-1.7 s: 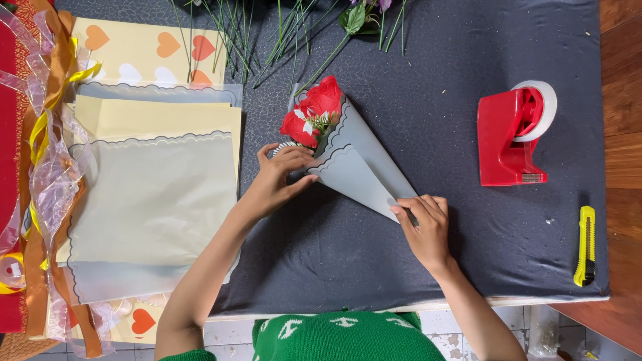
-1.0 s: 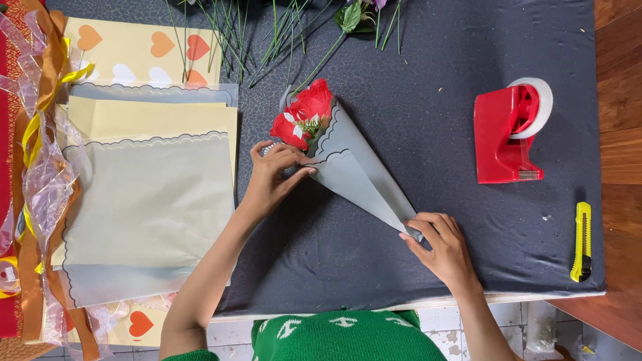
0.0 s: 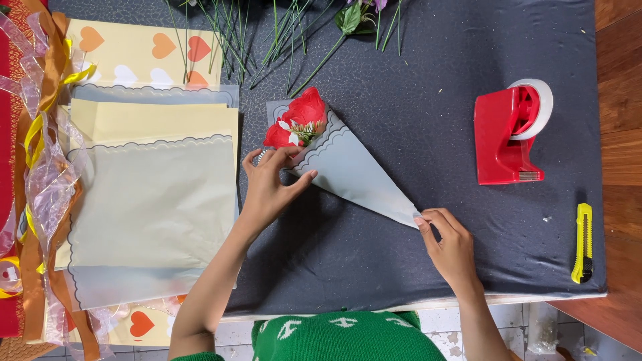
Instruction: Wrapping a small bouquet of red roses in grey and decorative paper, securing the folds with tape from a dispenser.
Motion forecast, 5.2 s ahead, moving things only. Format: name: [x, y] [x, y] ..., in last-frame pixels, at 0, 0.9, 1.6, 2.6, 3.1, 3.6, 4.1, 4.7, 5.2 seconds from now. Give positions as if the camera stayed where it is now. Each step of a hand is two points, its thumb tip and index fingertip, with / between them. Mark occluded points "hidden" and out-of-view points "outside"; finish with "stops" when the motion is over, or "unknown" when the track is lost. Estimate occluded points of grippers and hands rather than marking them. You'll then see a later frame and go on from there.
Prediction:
red rose bouquet in grey paper cone: [339, 165] [338, 169] [337, 169] [334, 173] stops
left hand: [318, 174]/[302, 155] [314, 173]/[299, 177] [313, 168]/[297, 176] [310, 170]/[292, 177] [302, 167]/[283, 179] [299, 171]/[287, 172] [315, 149]/[312, 131] [322, 156]/[323, 119] [324, 151]/[325, 120]
right hand: [415, 219]/[417, 225] [416, 221]/[419, 229] [415, 221]/[417, 224] [411, 232]/[413, 231] [412, 227]/[405, 219] [392, 244]/[399, 220] [396, 242]/[399, 219] stops

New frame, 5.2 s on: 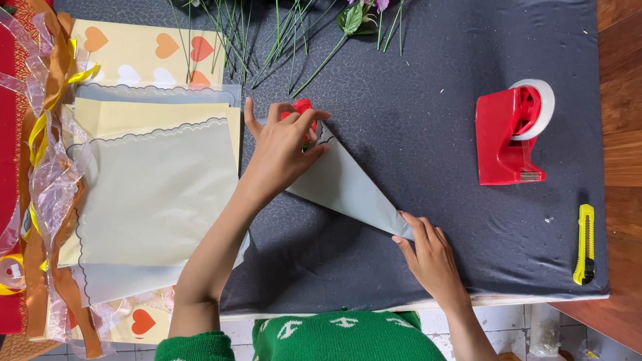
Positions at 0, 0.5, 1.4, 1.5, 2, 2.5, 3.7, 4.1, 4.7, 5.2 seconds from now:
red rose bouquet in grey paper cone: [331, 174] [330, 176] [327, 181] [326, 181] [327, 181] [325, 182] [321, 184] [320, 186] [318, 184] [321, 174]
left hand: [325, 150]/[327, 119] [324, 145]/[328, 133] [318, 151]/[315, 152] [319, 154]/[315, 156] [311, 164]/[313, 150] [306, 154]/[311, 146] [300, 149]/[303, 140] [308, 152]/[296, 134] [311, 142]/[299, 121] [306, 134]/[309, 120]
right hand: [397, 239]/[402, 216] [404, 236]/[401, 214] [409, 228]/[411, 228] [410, 228]/[411, 229] [409, 228]/[411, 223] [407, 228]/[402, 219] [397, 231]/[397, 218] [395, 234]/[394, 221] [393, 234]/[395, 224] [397, 233]/[399, 214]

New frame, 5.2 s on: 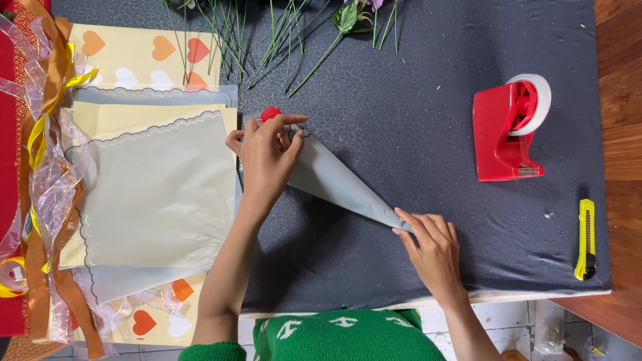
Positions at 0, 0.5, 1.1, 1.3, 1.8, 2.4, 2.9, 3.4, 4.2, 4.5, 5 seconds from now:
red rose bouquet in grey paper cone: [317, 173] [307, 165] [304, 177] [305, 177] [305, 178] [300, 188] [301, 195] [300, 195] [297, 198] [296, 202] [295, 196]
left hand: [301, 133]/[303, 120] [275, 147]/[279, 137] [280, 188]/[268, 167] [285, 190]/[273, 164] [287, 189]/[278, 168] [279, 196]/[271, 187] [272, 222]/[257, 209] [283, 203]/[246, 176] [275, 205]/[270, 199] [274, 213]/[270, 206] [273, 200]/[272, 198]
right hand: [395, 231]/[397, 212] [405, 204]/[406, 193] [404, 204]/[402, 197] [408, 204]/[402, 193] [407, 204]/[406, 196] [404, 199]/[406, 195] [408, 202]/[406, 201] [410, 204]/[406, 199] [406, 204]/[405, 196] [407, 202]/[405, 196] [406, 198]/[405, 193]

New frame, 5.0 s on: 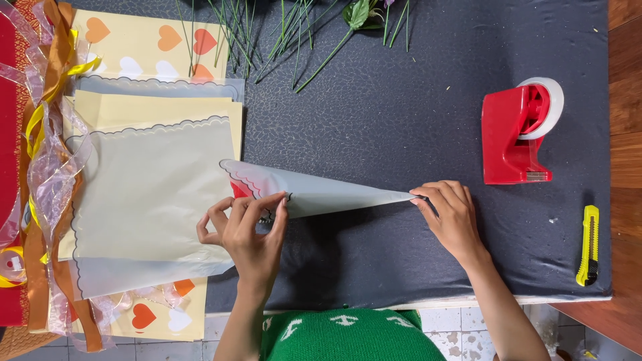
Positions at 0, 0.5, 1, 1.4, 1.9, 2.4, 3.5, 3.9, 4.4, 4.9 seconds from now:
left hand: [281, 198]/[280, 196] [284, 207]/[283, 208] [221, 171]/[223, 154] [224, 158]/[230, 163] [236, 180]/[243, 165] [379, 212]/[394, 199] [375, 198]/[392, 186] [375, 199]/[392, 186] [370, 195]/[396, 182] [369, 194]/[395, 182]
right hand: [413, 200]/[413, 195] [419, 184]/[416, 180] [419, 183]/[416, 182] [421, 185]/[416, 182] [421, 183]/[416, 181] [419, 183]/[416, 181] [423, 182]/[420, 177] [430, 181]/[424, 178] [549, 153]/[531, 155] [553, 149]/[542, 158]

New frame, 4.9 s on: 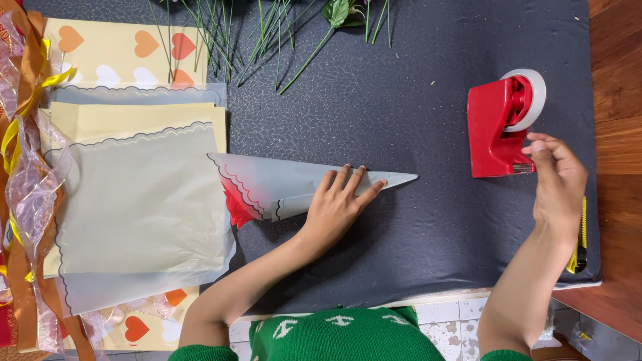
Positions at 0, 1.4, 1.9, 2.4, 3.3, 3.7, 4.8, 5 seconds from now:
left hand: [358, 193]/[383, 180] [364, 198]/[380, 185] [365, 198]/[379, 185] [364, 198]/[379, 186] [365, 199]/[379, 188] [362, 198]/[377, 185] [366, 204]/[360, 169] [269, 179]/[294, 147]
right hand: [538, 140]/[528, 149] [416, 181]/[412, 157] [393, 175]/[399, 165] [392, 178]/[387, 170] [396, 187]/[389, 168] [395, 186]/[395, 167] [398, 189]/[396, 173] [411, 184]/[403, 170]

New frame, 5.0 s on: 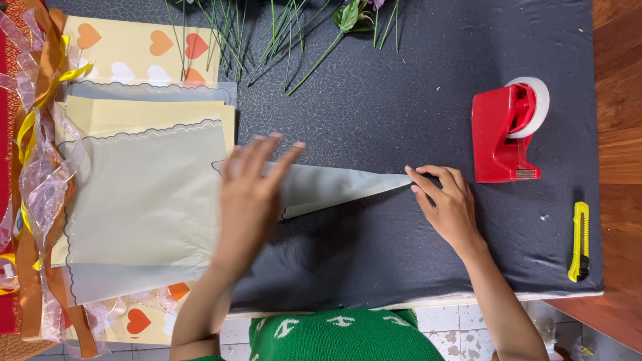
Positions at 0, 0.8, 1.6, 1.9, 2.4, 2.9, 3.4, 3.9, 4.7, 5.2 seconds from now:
red rose bouquet in grey paper cone: [294, 189] [295, 185] [312, 149] [306, 153] [297, 169] [368, 183] [373, 184] [369, 169] [353, 143] [344, 143]
left hand: [275, 176]/[301, 145] [206, 161]/[218, 156] [225, 207]/[200, 190] [334, 231]/[324, 200] [344, 234]/[330, 227] [352, 259]/[344, 235] [356, 261]/[348, 228] [353, 249]/[348, 227] [339, 248]/[327, 265] [316, 243]/[299, 239]
right hand: [414, 187]/[406, 173] [416, 181]/[407, 175] [420, 216]/[407, 207] [384, 245]/[368, 243] [388, 224]/[367, 220] [401, 84]/[371, 68] [377, 81]/[358, 91] [376, 59]/[361, 68] [365, 65]/[358, 68] [410, 50]/[396, 41]

